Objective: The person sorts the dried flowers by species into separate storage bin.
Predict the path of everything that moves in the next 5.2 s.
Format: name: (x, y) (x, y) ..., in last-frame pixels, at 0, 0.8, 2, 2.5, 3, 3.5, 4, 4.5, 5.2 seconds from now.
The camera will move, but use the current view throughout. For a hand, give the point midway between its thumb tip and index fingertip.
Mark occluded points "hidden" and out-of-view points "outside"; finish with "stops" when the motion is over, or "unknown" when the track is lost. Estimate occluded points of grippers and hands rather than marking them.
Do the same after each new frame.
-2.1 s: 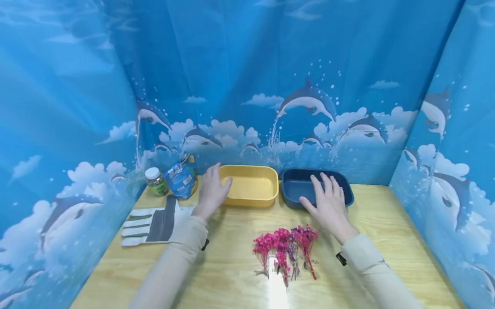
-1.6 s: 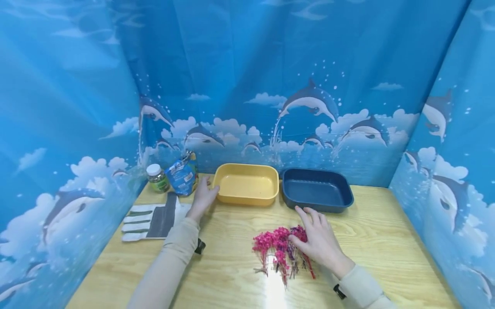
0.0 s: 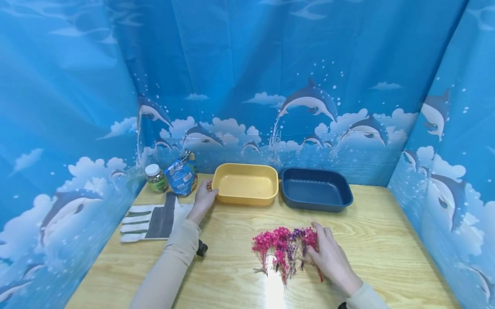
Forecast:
small pink dried flower sprig: (311, 239) (312, 225) (252, 174) (243, 168) (236, 170) (226, 181) stops
right hand: (310, 234) (308, 222) (248, 170) (240, 166) (234, 169) (235, 168) (255, 165) (270, 175) (272, 238)

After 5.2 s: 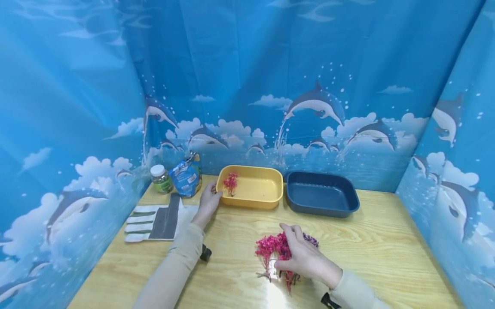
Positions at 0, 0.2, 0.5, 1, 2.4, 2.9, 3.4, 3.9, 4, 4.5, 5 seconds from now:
branched pink dried flower sprig: (283, 248) (282, 251) (284, 250) (289, 242) (292, 238) (285, 215) (269, 191) (259, 180) (257, 179) (250, 176) (248, 176)
right hand: (275, 243) (277, 249) (280, 246) (285, 241) (293, 233) (284, 211) (268, 189) (257, 178) (256, 176) (250, 174) (248, 175)

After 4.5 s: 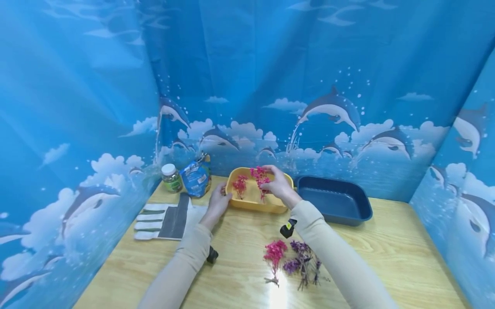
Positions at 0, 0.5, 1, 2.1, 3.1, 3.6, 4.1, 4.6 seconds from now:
branched pink dried flower sprig: (261, 179) (259, 178) (258, 181) (263, 189) stops
bushy pink dried flower sprig: (275, 253) (275, 253) (275, 253) (275, 253) (275, 253) (274, 260) (273, 256) (280, 235)
right hand: (260, 177) (259, 178) (258, 180) (270, 201) (271, 262) (268, 263) (269, 258) (276, 235)

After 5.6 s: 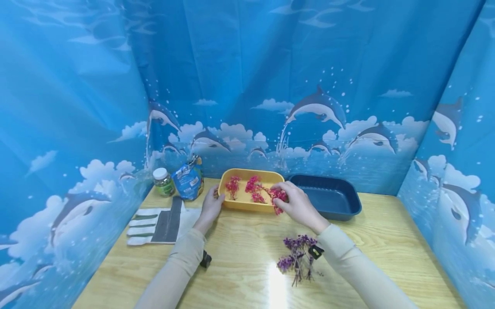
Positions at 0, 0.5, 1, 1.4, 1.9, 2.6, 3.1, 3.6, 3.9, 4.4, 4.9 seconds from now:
bushy pink dried flower sprig: (278, 197) (277, 184) (270, 189) (270, 196) (277, 196) stops
small purple dried flower sprig: (285, 264) (285, 264) (285, 264) (285, 264) (285, 264) (285, 264) (285, 264) (285, 264) (291, 259) (291, 258) (290, 254)
left hand: (220, 190) (220, 189) (220, 189) (220, 189) (220, 189) (226, 180) (281, 215) (299, 249) (300, 260) (294, 261) (292, 255)
right hand: (270, 195) (272, 181) (269, 184) (270, 183) (278, 176) (323, 163) (358, 172) (365, 187) (364, 193) (357, 198) (357, 205)

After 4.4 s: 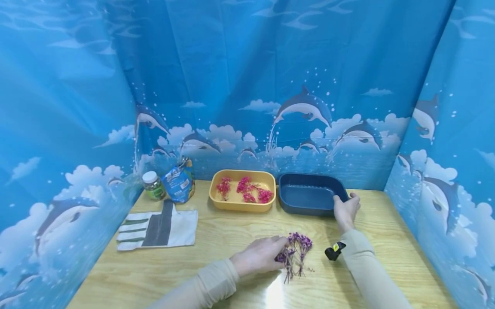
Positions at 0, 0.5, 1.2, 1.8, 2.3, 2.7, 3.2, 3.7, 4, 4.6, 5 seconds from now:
small purple dried flower sprig: (282, 256) (281, 251) (278, 226) (282, 202) (287, 190) (288, 184) (284, 197) stops
left hand: (285, 259) (283, 253) (281, 228) (284, 205) (286, 191) (289, 184) (289, 183) (301, 185) (314, 201) (320, 237) (311, 252)

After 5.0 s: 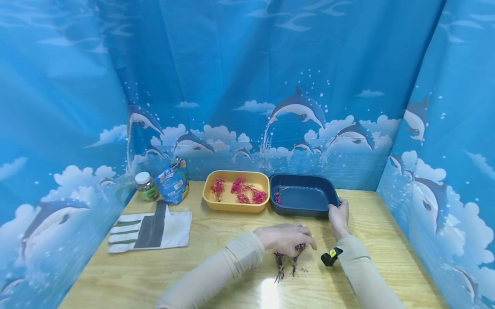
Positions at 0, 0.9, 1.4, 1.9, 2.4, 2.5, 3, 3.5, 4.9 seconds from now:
purple dried flower sprig: (299, 249) (302, 246) (306, 226) (301, 206) (299, 188) (299, 187) (300, 184) (293, 194) (293, 194)
left hand: (305, 252) (303, 248) (308, 227) (304, 206) (297, 188) (297, 187) (298, 187) (293, 183) (295, 235)

